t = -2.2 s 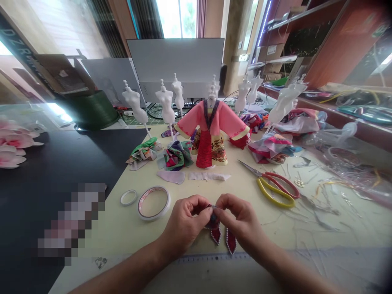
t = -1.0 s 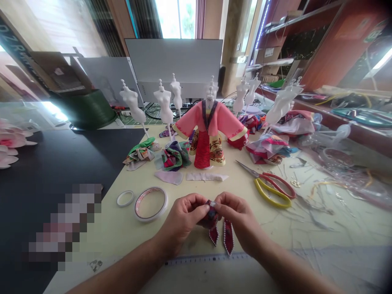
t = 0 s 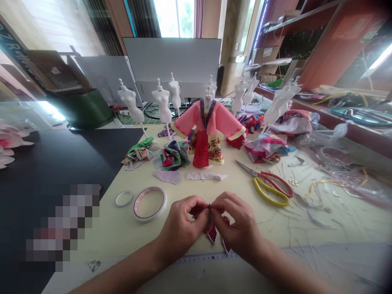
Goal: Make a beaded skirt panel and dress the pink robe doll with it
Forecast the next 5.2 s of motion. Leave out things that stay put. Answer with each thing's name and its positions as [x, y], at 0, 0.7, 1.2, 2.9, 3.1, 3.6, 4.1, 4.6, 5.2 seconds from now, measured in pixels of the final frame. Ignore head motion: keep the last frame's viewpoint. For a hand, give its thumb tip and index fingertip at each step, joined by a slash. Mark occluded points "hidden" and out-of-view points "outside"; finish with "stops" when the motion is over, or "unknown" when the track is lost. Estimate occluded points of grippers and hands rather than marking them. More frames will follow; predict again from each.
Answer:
floral embroidered panel with beaded edge: [208, 218] [209, 219] [208, 217] [191, 201] [192, 201] [195, 202] [206, 191] [212, 188] [206, 223]
pointed red beaded strip: [212, 234] [212, 234] [212, 234] [212, 234] [212, 234] [212, 234] [212, 234] [206, 209] [182, 181]
left hand: [210, 210]/[210, 218] [213, 209]/[211, 213] [211, 205]/[210, 210] [194, 187]/[193, 189] [195, 188]/[194, 190] [196, 187]/[196, 188] [205, 208]/[205, 197] [198, 207]/[205, 200] [186, 181]/[185, 178]
right hand: [215, 208]/[212, 214] [214, 209]/[218, 216] [216, 204]/[220, 212] unknown

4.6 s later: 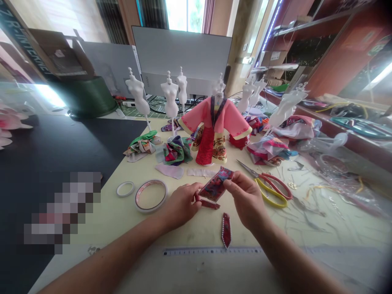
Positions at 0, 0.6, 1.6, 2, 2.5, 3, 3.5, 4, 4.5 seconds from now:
floral embroidered panel with beaded edge: [216, 185] [206, 219] [211, 216] [211, 215] [211, 215] [211, 215] [208, 212] [209, 206] [208, 208]
pointed red beaded strip: [209, 204] [188, 176] [194, 187] [198, 198] [197, 201] [198, 200] [198, 200] [198, 198] [196, 202]
left hand: [200, 202]/[208, 196] [191, 176]/[189, 173] [196, 184]/[199, 185] [199, 198]/[202, 204] [194, 208]/[195, 211] [195, 206]/[199, 207] [196, 207]/[202, 207] [193, 205]/[200, 204] [192, 209]/[199, 210]
right hand: [225, 180]/[227, 184] [210, 202]/[211, 206] [213, 194]/[213, 198] [219, 190]/[218, 192] [221, 189]/[221, 191] [220, 195]/[219, 198] [206, 226]/[207, 227] [206, 227]/[207, 233] [202, 223]/[206, 234]

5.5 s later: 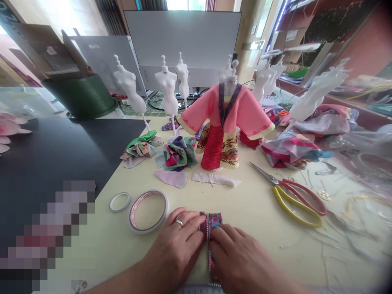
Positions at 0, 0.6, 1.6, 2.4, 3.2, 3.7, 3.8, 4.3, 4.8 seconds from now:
floral embroidered panel with beaded edge: [214, 241] [214, 244] [213, 240] [214, 249] [219, 249] stops
pointed red beaded strip: [241, 253] [241, 253] [241, 253] [241, 253] [241, 253] [241, 253] [241, 253] [240, 251] [236, 232]
left hand: [201, 239]/[211, 235] [201, 237]/[210, 237] [200, 233]/[207, 237] [201, 235]/[210, 235] [202, 242]/[206, 237] [196, 233]/[201, 231] [186, 228]/[189, 226] [191, 277]/[197, 277] [196, 266]/[204, 258]
right hand: [215, 255]/[215, 259] [214, 258]/[214, 257] [213, 257]/[210, 255] [215, 251]/[218, 256] [229, 231]/[229, 238] [254, 224]/[251, 230] [256, 233]/[251, 234] [253, 287]/[249, 284] [251, 255]/[248, 261]

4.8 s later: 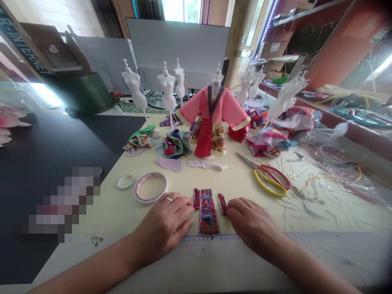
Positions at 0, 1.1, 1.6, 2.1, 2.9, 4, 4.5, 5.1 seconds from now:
pointed red beaded strip: [222, 205] [216, 195] [215, 195] [215, 195] [215, 195] [216, 197] [215, 192] hidden
left hand: [190, 217]/[196, 212] [195, 203]/[198, 203] [194, 205]/[198, 205] [194, 204]/[198, 204] [195, 204]/[197, 204] [194, 205]/[196, 204] [195, 204]/[197, 204] [195, 202]/[199, 201]
right hand: [231, 214]/[229, 219] [223, 204]/[217, 203] [224, 206]/[216, 204] [224, 208]/[215, 207] [223, 209]/[215, 208] [224, 209]/[216, 209] [218, 221]/[207, 211] [202, 217]/[197, 213]

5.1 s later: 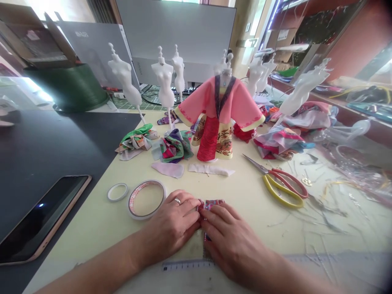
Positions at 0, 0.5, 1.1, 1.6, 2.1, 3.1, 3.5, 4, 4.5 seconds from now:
pointed red beaded strip: [201, 210] [201, 211] [201, 213] [201, 213] [201, 214] [199, 219] stops
pale yellow and white fabric waistband: [211, 170] [211, 170] [211, 170] [211, 170] [211, 170] [211, 170] [210, 170] [211, 175] [219, 222]
left hand: [199, 220]/[204, 217] [198, 218]/[203, 214] [197, 220]/[201, 218] [197, 220]/[201, 219] [197, 221]/[202, 217] [192, 216]/[200, 213] [187, 211]/[193, 210] [191, 195]/[193, 184] [221, 246]/[210, 228]
right hand: [208, 238]/[202, 232] [208, 236]/[203, 233] [227, 215]/[219, 212] [234, 209]/[230, 215] [232, 211]/[231, 218] [235, 200]/[231, 199] [228, 178]/[227, 177] [224, 172]/[227, 184] [242, 224]/[243, 225]

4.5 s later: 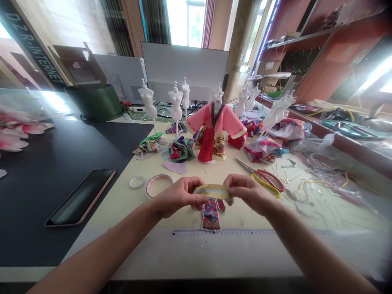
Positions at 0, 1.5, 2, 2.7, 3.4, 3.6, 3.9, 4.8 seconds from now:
pale yellow and white fabric waistband: [213, 191] [214, 181] [213, 183] [212, 186] stops
left hand: [213, 201]/[206, 196] [201, 178]/[196, 185] [200, 182]/[199, 185] [200, 184]/[196, 191] stops
right hand: [226, 191]/[227, 193] [228, 180]/[231, 185] [229, 179]/[229, 177] [225, 183]/[225, 179] [224, 185]/[224, 183] stops

